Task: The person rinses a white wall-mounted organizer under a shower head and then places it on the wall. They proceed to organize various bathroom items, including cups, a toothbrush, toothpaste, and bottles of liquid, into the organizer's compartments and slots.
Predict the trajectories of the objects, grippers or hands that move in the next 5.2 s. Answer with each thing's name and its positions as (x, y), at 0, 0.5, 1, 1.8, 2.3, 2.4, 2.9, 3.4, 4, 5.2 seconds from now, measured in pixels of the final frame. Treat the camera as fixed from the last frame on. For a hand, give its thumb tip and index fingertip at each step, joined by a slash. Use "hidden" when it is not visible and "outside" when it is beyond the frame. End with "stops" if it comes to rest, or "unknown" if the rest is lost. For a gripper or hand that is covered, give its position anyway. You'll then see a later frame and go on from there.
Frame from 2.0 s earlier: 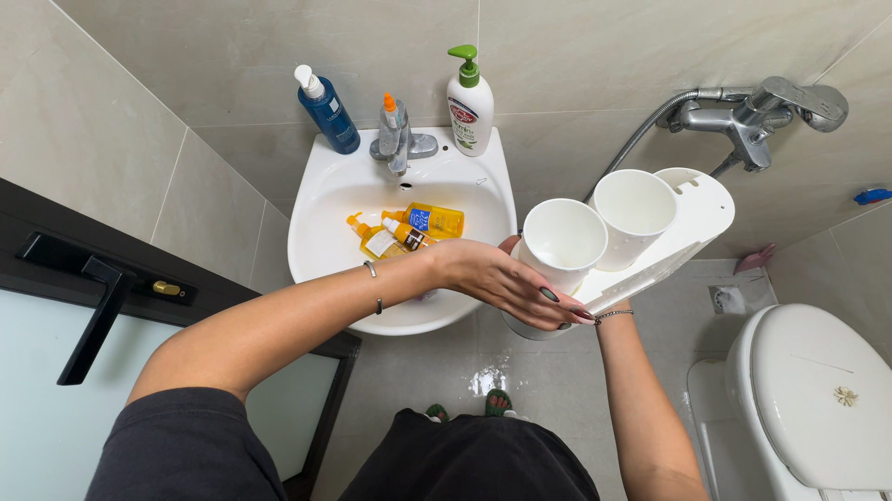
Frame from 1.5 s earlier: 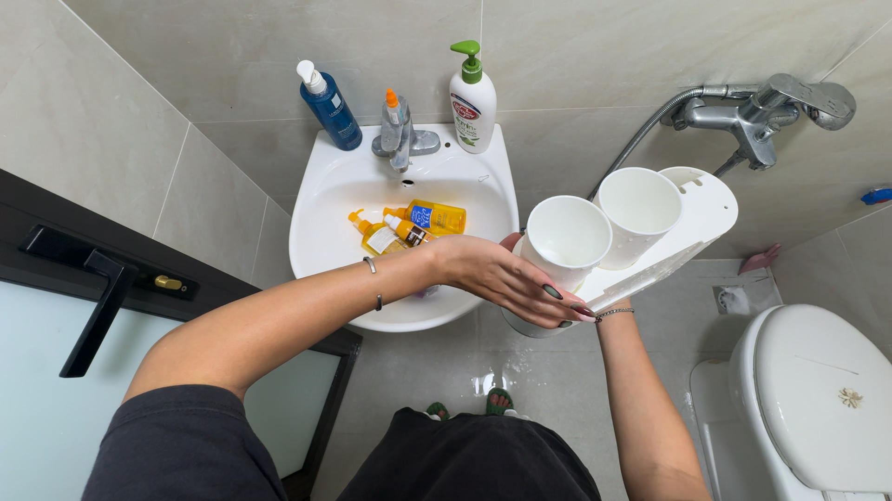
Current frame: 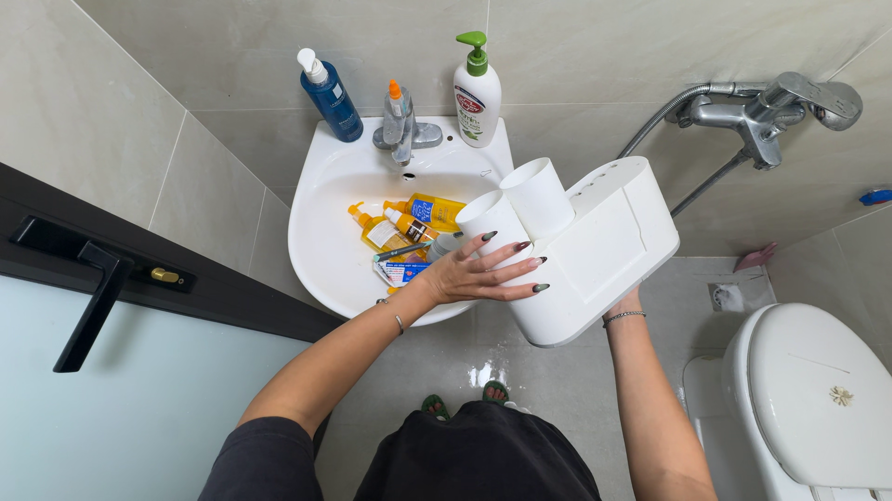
white wall organizer with cups: (588, 252) (585, 245) (576, 221) (572, 165) (474, 152) (441, 150) (281, 160) (136, 44) (120, 7) outside
black-framed frosted glass door: (125, 362) (125, 362) (125, 362) (125, 362) (125, 362) (125, 362) (125, 362) (125, 362) (125, 362) outside
left hand: (517, 288)/(536, 285) (503, 267)/(525, 259) (505, 286)/(489, 228) (518, 276)/(459, 197) (439, 274)/(378, 203) (410, 273)/(355, 209) (233, 266)/(181, 227) (125, 146)/(46, 146) (5, 129)/outside (188, 376)/(155, 398)
right hand: (629, 234)/(597, 220) (624, 238)/(594, 231) (660, 208)/(628, 195) (645, 156)/(658, 117) (548, 138)/(566, 87) (514, 135)/(538, 79) (369, 125)/(361, 81) outside outside outside

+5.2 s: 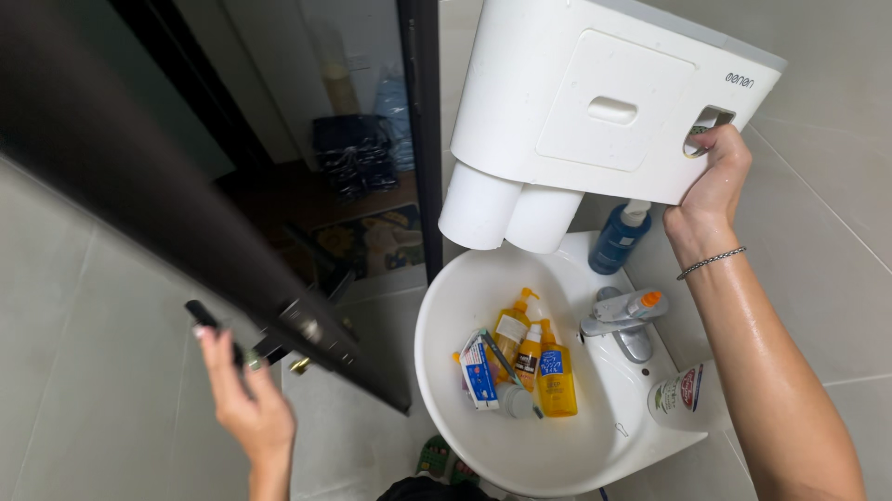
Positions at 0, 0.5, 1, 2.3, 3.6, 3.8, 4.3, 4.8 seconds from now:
white wall organizer with cups: (599, 109) (574, 114) (592, 123) outside (595, 35) (591, 48) (595, 71) outside
black-framed frosted glass door: (167, 264) (110, 282) (110, 282) hidden hidden hidden hidden hidden
left hand: (255, 360)/(230, 336) (174, 448)/(143, 431) (494, 166)/(445, 97) (495, 78)/outside (508, 118)/(459, 21) (503, 125)/(458, 31) (511, 153)/(468, 65) (534, 105)/(481, 3)
right hand: (703, 133)/(694, 120) (672, 127)/(664, 126) (684, 145)/(678, 131) outside (757, 6)/outside (741, 28)/(756, 14) (745, 49)/(753, 36) outside

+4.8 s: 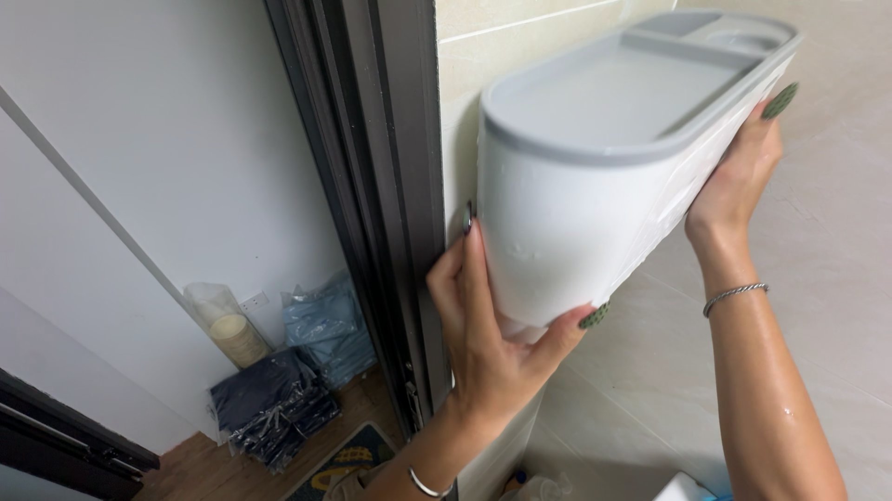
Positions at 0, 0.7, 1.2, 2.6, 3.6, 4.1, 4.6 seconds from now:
white wall organizer with cups: (620, 160) (613, 133) (607, 143) (596, 201) (605, 196) (553, 178) (553, 178)
left hand: (589, 316)/(469, 229) (586, 273)/(461, 183) (588, 285)/(463, 200) (565, 330)/(468, 258) (505, 356)/(446, 291) (569, 439)/(576, 405) outside
right hand: (768, 103)/(718, 98) (762, 77)/(739, 62) (751, 76)/(775, 25) (725, 143)/(759, 102) (663, 210)/(692, 129) (623, 380)/(659, 328) outside

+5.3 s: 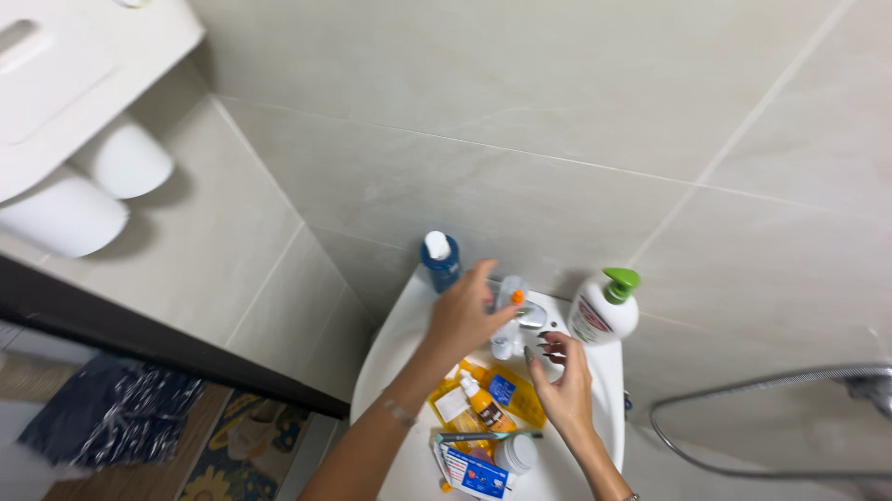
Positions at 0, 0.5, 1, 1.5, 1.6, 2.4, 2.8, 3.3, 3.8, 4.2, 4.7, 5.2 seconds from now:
small dropper bottle with orange cap: (514, 301) (421, 201) outside outside outside (157, 25) (148, 25) outside stops
black and teal toothbrush: (481, 437) (481, 437) (481, 437) (481, 437) (481, 437) (481, 437) (481, 437) (481, 437) (481, 437) (481, 437) (473, 410) (418, 332)
left hand: (515, 310)/(492, 267) (407, 192)/(409, 188) (146, 109)/(96, 64) (183, 94)/(120, 49) (204, 103)/(137, 50) (274, 118)/(192, 59) (270, 116)/(189, 57) (424, 378)/(428, 368) (456, 404)/(452, 367) (451, 398)/(455, 369) (444, 409)/(451, 402) (399, 363)/(406, 343)
right hand: (533, 360)/(548, 338) (428, 223)/(436, 200) (166, 9)/outside outside outside outside outside (490, 355)/(484, 345) (490, 425)/(501, 375) (489, 436)/(499, 409) (495, 439)/(497, 434) (432, 329)/(428, 305)

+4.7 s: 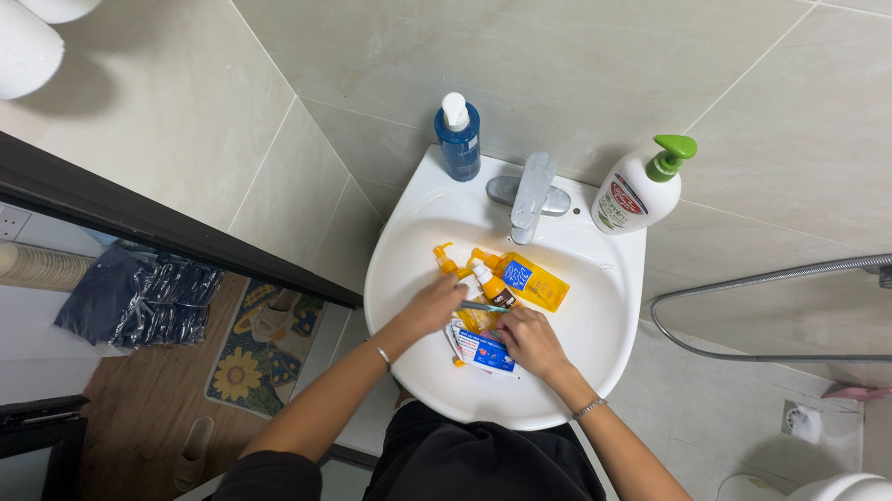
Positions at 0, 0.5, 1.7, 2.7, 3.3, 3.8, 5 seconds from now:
black and teal toothbrush: (481, 306) (425, 215) outside outside stops
yellow pump bottle with white label: (467, 295) (467, 295) (467, 295) (467, 295) (438, 277) (447, 261) (511, 269)
yellow pump bottle with blue label: (528, 280) (528, 280) (528, 280) (528, 280) (493, 268) (514, 263) (606, 274)
left hand: (451, 305)/(459, 299) (406, 253)/(414, 233) outside (427, 260)/(413, 249) (447, 275)/(429, 262) (440, 239)/(438, 227) (496, 249)/(506, 247)
right hand: (502, 334)/(503, 329) (443, 216)/(438, 191) outside (500, 287)/(503, 273) (495, 291)/(510, 259) (522, 296)/(524, 251) (587, 301)/(599, 261)

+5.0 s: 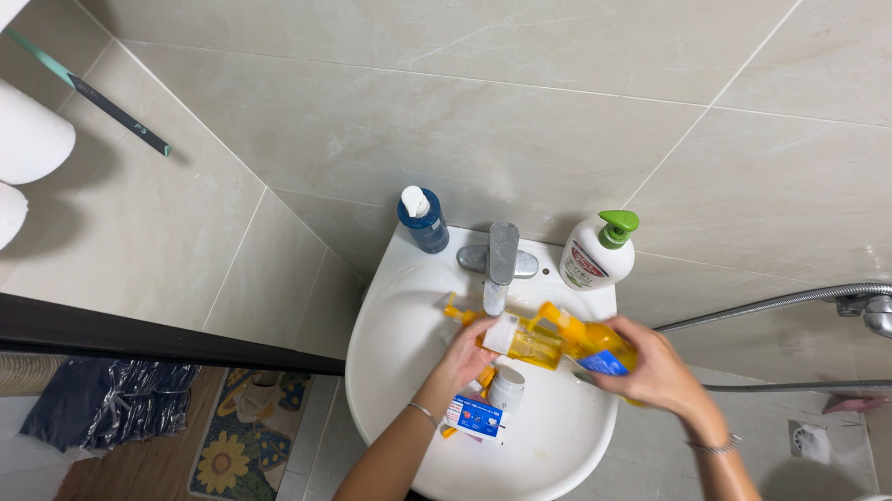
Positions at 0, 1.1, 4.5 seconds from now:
yellow pump bottle with white label: (509, 337) (331, 281) hidden
yellow pump bottle with blue label: (599, 348) (482, 242) hidden
left hand: (492, 319)/(501, 314) (380, 226)/(368, 193) outside
right hand: (586, 374)/(592, 332) (488, 232)/(499, 169) outside

